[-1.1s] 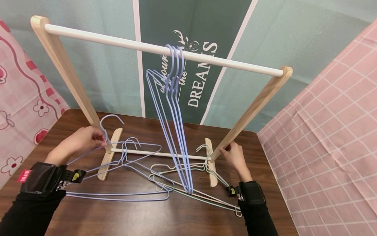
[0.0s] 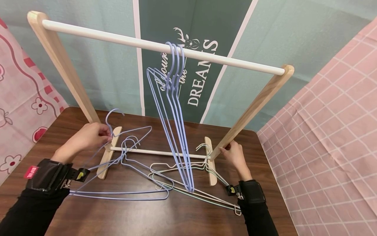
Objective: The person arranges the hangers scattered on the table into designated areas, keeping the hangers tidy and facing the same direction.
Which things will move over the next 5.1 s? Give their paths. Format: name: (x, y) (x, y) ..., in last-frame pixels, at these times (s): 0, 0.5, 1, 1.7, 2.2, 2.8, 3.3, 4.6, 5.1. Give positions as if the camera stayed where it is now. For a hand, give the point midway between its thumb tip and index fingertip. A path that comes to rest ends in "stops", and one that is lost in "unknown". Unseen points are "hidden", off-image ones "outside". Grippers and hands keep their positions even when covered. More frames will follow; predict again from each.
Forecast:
light blue wire hanger: (110, 151) (111, 151) (112, 151) (115, 144) (119, 134) (124, 121) (128, 111) (146, 92) (149, 91)
left hand: (112, 140) (114, 140) (115, 141) (114, 137) (117, 127) (122, 117) (126, 109) (149, 87) (155, 83)

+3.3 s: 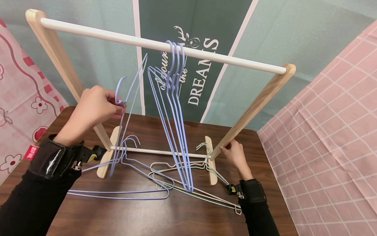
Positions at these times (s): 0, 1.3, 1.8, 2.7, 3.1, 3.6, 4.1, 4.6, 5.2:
light blue wire hanger: (128, 110) (146, 91) (149, 90) (156, 97) (162, 111) (163, 116) (161, 116) stops
left hand: (126, 108) (149, 86) (155, 82) (161, 82) (164, 86) (163, 88) (162, 89) (159, 93) (150, 102)

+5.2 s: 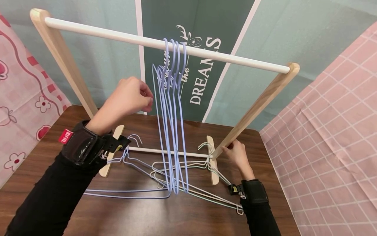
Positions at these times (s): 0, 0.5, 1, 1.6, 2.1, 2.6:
left hand: (153, 101) (142, 113) (132, 131) (122, 152) (119, 158) (120, 162)

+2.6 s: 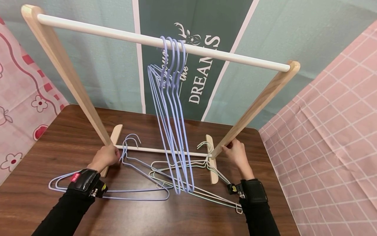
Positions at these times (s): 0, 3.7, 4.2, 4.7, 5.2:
light blue wire hanger: (118, 180) hidden (110, 172) (106, 165) (106, 158)

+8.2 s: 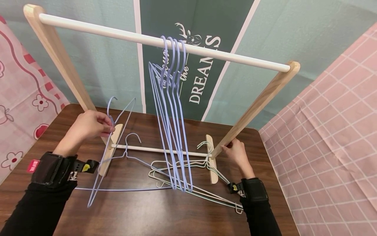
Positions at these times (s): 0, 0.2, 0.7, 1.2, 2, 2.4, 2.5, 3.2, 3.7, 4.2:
light blue wire hanger: (113, 142) (114, 140) (119, 134) (125, 125) (135, 108) (138, 105) (138, 104) (144, 101) (148, 99) (153, 108)
left hand: (114, 129) (115, 128) (120, 121) (128, 111) (138, 95) (142, 91) (142, 90) (148, 84) (153, 82) (157, 85)

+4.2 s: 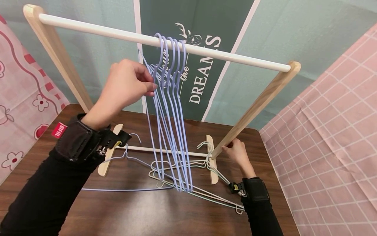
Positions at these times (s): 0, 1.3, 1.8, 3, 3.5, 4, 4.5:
light blue wire hanger: (153, 108) (159, 117) stops
left hand: (157, 85) (161, 91) (159, 93) (139, 109) (134, 123) (131, 142) (126, 152)

